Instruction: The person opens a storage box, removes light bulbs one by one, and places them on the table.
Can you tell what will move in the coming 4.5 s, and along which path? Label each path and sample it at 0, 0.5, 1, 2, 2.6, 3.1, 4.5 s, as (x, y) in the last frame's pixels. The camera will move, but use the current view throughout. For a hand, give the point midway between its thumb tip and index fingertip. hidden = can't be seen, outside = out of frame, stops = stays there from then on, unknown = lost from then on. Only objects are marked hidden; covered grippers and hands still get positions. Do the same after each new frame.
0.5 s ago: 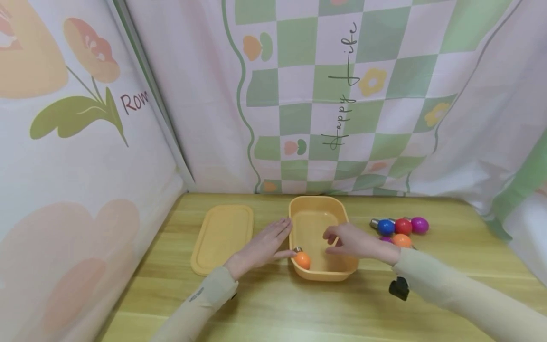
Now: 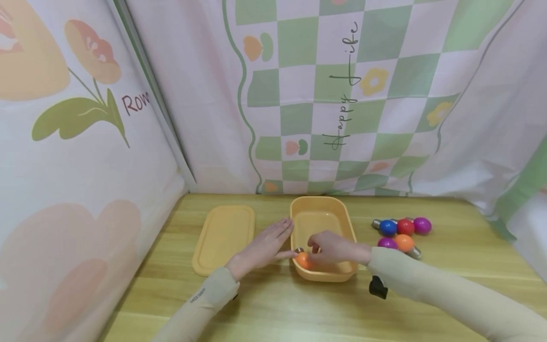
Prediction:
orange light bulb: (303, 259) (303, 258) (310, 258) (354, 230) (401, 225) (425, 237) (431, 251)
right hand: (320, 254) (315, 260) (322, 258) (364, 230) (412, 226) (438, 237) (445, 246)

